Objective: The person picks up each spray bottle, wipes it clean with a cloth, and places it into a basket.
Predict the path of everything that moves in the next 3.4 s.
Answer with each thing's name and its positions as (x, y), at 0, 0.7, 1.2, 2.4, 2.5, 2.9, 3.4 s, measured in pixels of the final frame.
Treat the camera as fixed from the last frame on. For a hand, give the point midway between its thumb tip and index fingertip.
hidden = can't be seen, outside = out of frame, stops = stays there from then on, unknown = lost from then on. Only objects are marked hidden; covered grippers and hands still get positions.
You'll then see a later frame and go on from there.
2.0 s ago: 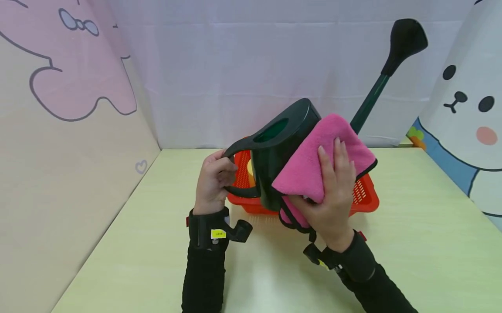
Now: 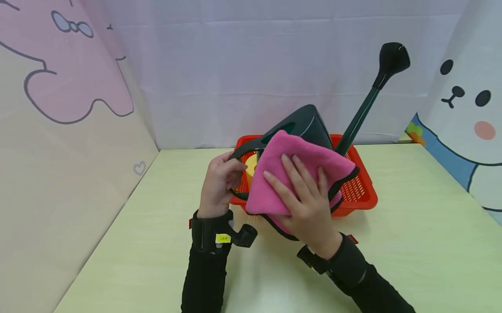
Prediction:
dark green watering can: (302, 143) (293, 148) (293, 160) (289, 158) (290, 159) (289, 159) (297, 145)
pink cloth with black trim: (296, 177) (308, 169) (333, 159) (326, 160) (331, 160) (334, 158) (294, 179)
left hand: (242, 163) (239, 164) (236, 166) (235, 167) (233, 168) (228, 168) (227, 167)
right hand: (267, 190) (288, 179) (325, 152) (310, 168) (324, 157) (327, 155) (266, 194)

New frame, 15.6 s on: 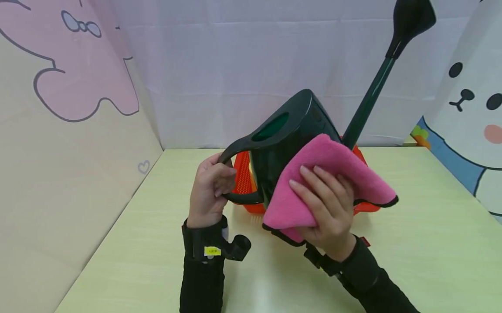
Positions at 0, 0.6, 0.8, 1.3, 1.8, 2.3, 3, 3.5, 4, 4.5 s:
dark green watering can: (293, 148) (298, 144) (293, 150) (297, 155) (293, 153) (299, 156) (293, 161) (289, 159) (302, 156) (295, 163)
pink cloth with black trim: (322, 184) (311, 186) (331, 177) (352, 169) (333, 178) (297, 199) (342, 175) (328, 183) (297, 197) (339, 174)
left hand: (228, 170) (233, 169) (232, 169) (231, 171) (230, 172) (231, 178) (229, 177) (229, 177) (234, 176) (236, 176)
right hand: (289, 197) (277, 201) (301, 187) (343, 158) (301, 186) (265, 216) (340, 170) (300, 193) (261, 214) (319, 173)

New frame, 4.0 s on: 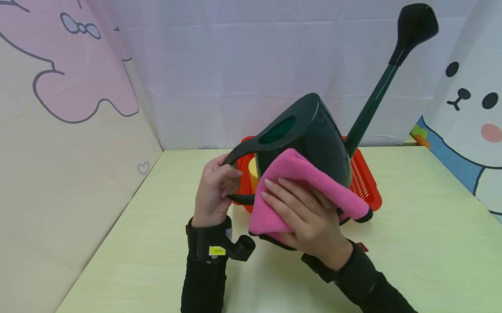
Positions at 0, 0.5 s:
dark green watering can: (306, 150) (299, 157)
pink cloth with black trim: (301, 191) (346, 167)
right hand: (264, 209) (325, 167)

